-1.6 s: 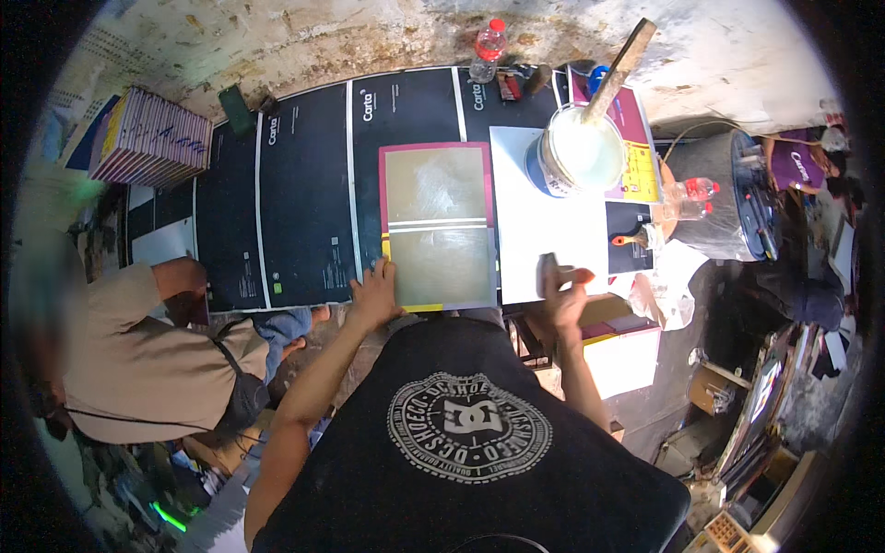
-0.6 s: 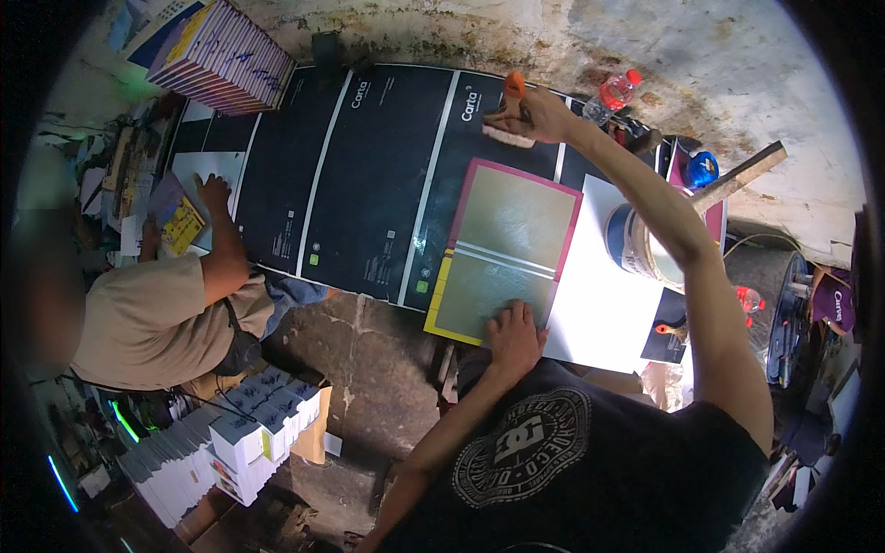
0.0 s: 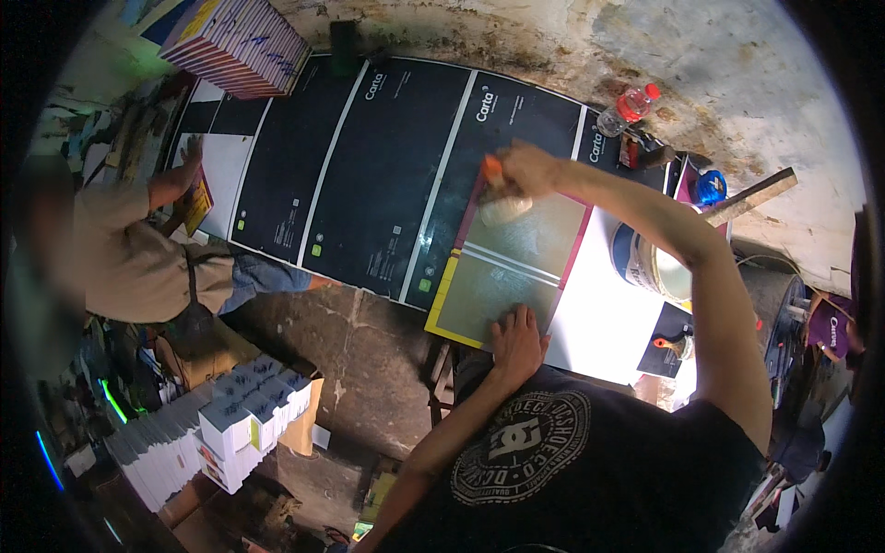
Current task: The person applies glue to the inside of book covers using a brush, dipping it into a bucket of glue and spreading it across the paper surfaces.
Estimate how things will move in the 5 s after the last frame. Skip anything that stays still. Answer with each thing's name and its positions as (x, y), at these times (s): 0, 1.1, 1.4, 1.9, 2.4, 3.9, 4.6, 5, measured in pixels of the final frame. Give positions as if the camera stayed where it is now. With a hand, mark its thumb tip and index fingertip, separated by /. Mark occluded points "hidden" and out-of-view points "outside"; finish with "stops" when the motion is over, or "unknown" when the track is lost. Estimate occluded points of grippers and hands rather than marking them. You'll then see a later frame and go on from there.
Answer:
wide glue brush with orange handle: (499, 189) (506, 186) (525, 177) (499, 111) (577, 188) (533, 355) (463, 250) (440, 245)
left hand: (547, 337)/(528, 310) (524, 322)/(499, 296) (506, 329)/(482, 291) (510, 330)/(483, 293) (502, 329)/(477, 291) (461, 316)/(464, 269) (582, 203)/(562, 186) (574, 199)/(553, 183)
right hand: (501, 194)/(507, 179) (503, 206)/(501, 186) (521, 181)/(526, 169) (493, 133)/(503, 126) (561, 195)/(565, 182) (533, 348)/(537, 356) (460, 259)/(459, 234) (443, 258)/(438, 239)

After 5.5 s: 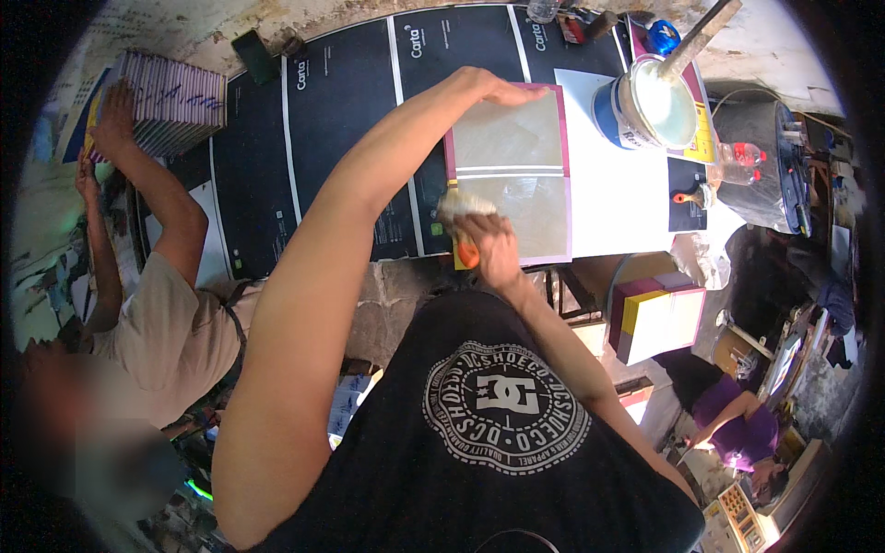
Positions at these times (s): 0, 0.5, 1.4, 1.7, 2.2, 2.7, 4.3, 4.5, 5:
wide glue brush with orange handle: (466, 225) (468, 269) (475, 280) (492, 238) (514, 207) (505, 256) (566, 205) (562, 232) (637, 250)
right hand: (473, 235)/(464, 217) (473, 281)/(460, 264) (482, 285)/(471, 262) (496, 242)/(476, 215) (513, 206)/(499, 188) (503, 259)/(488, 241) (564, 225)/(551, 209) (577, 246)/(558, 236) (623, 248)/(626, 239)

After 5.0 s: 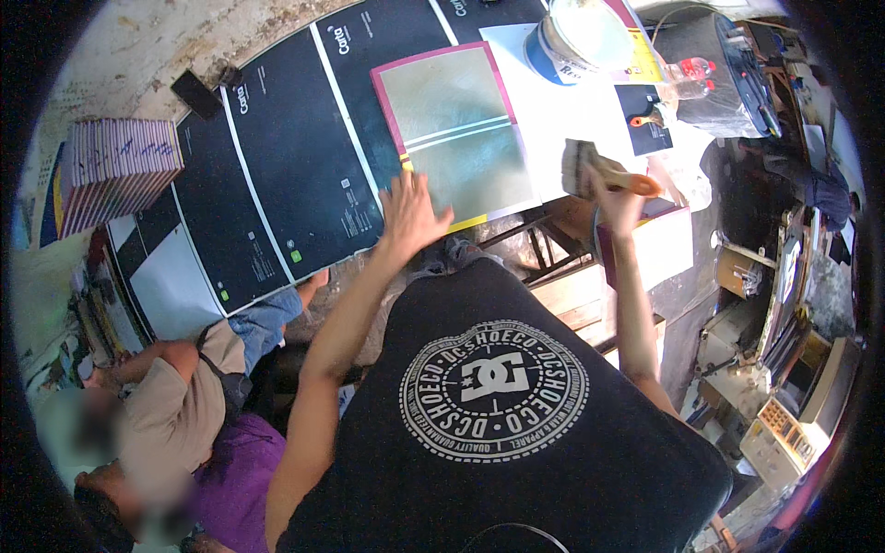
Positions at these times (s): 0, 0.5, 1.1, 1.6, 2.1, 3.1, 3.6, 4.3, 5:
wide glue brush with orange handle: (600, 173) (557, 189) (445, 120) (478, 55) (378, 40) (602, 109) (642, 113) (650, 44) (629, 17)
book cover with magenta and yellow edges: (456, 134) (456, 134) (456, 134) (456, 134) (456, 134) (305, 199) (205, 269) stops
left hand: (446, 204)/(421, 174) (449, 221)/(421, 187) (445, 226)/(415, 193) (486, 192)/(460, 170) (497, 183)/(468, 167) (273, 210)/(264, 212) (406, 269)/(415, 211) (543, 279)/(525, 225) (452, 303)/(443, 254)
right hand: (585, 175)/(587, 166) (558, 188)/(567, 188) (443, 125)/(456, 117) (481, 65)/(489, 57) (371, 59)/(382, 46) (608, 105)/(609, 99) (661, 119)/(652, 105) (624, 38)/(621, 32) (628, 14)/(632, 17)

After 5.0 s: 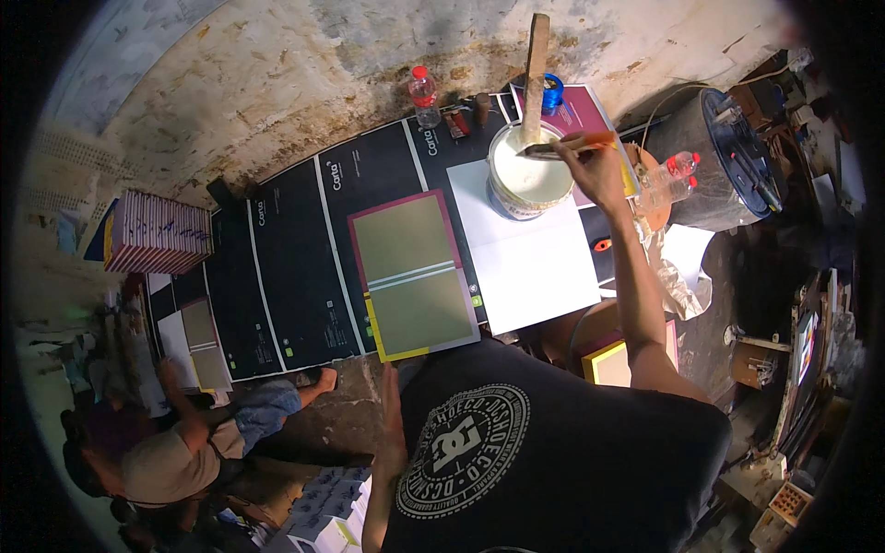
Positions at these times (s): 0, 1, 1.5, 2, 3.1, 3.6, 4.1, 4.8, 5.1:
wide glue brush with orange handle: (560, 147) (562, 133) (542, 155) (532, 134) (438, 273) (429, 313) (445, 253) (416, 283) (500, 282)
right hand: (557, 144)/(565, 144) (555, 118)/(567, 132) (526, 143)/(542, 140) (515, 126)/(527, 116) (426, 272)/(440, 267) (421, 310)/(435, 307) (431, 249)/(443, 246) (411, 278)/(422, 273) (486, 275)/(496, 275)

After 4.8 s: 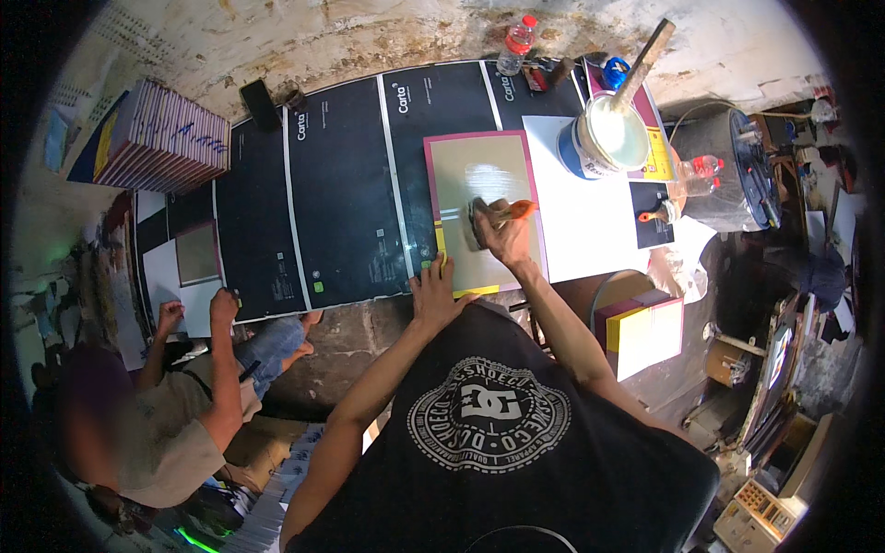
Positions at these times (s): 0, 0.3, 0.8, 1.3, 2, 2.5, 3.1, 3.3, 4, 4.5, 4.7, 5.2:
wide glue brush with orange handle: (495, 218) (576, 230) (569, 261) (587, 261) (500, 179) (499, 149) (554, 148) (536, 185) (522, 193) (569, 235) (487, 252) (557, 272)
right hand: (493, 212)/(502, 209) (565, 221)/(572, 223) (561, 252)/(567, 255) (575, 251)/(582, 258) (492, 188)/(501, 179) (491, 158)/(494, 147) (542, 153)/(552, 151) (535, 178)/(544, 178) (512, 188)/(517, 197) (558, 225)/(563, 234) (479, 250)/(497, 245) (555, 267)/(564, 276)

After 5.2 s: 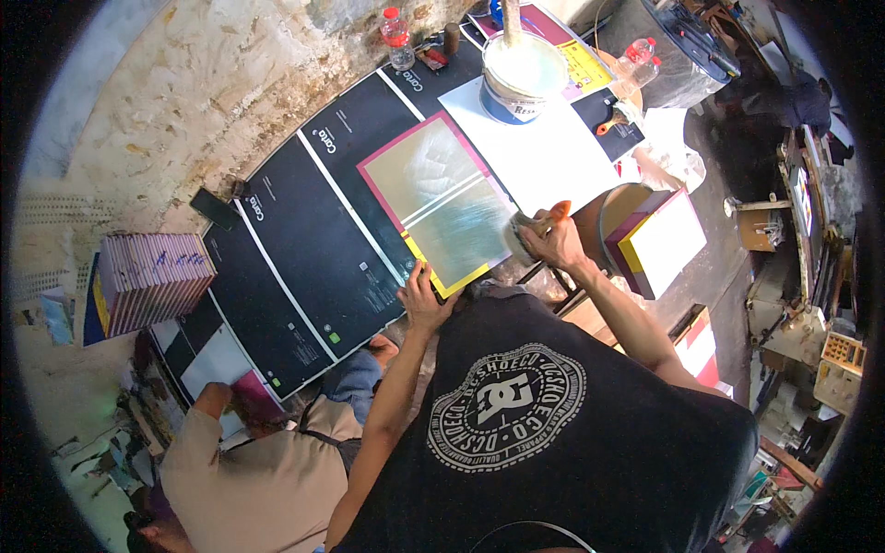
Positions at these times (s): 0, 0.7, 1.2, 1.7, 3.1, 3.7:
wide glue brush with orange handle: (535, 225) (522, 203) (557, 112) (389, 89) (392, 154) (392, 118)
left hand: (460, 290)/(427, 263) (456, 283)/(426, 260) (485, 231)/(459, 219) (523, 216)/(497, 222) stops
right hand: (531, 222)/(545, 225) (515, 202)/(525, 199) (547, 114)/(547, 109) (387, 105)/(395, 95) (382, 157)/(384, 149) (400, 139)/(398, 125)

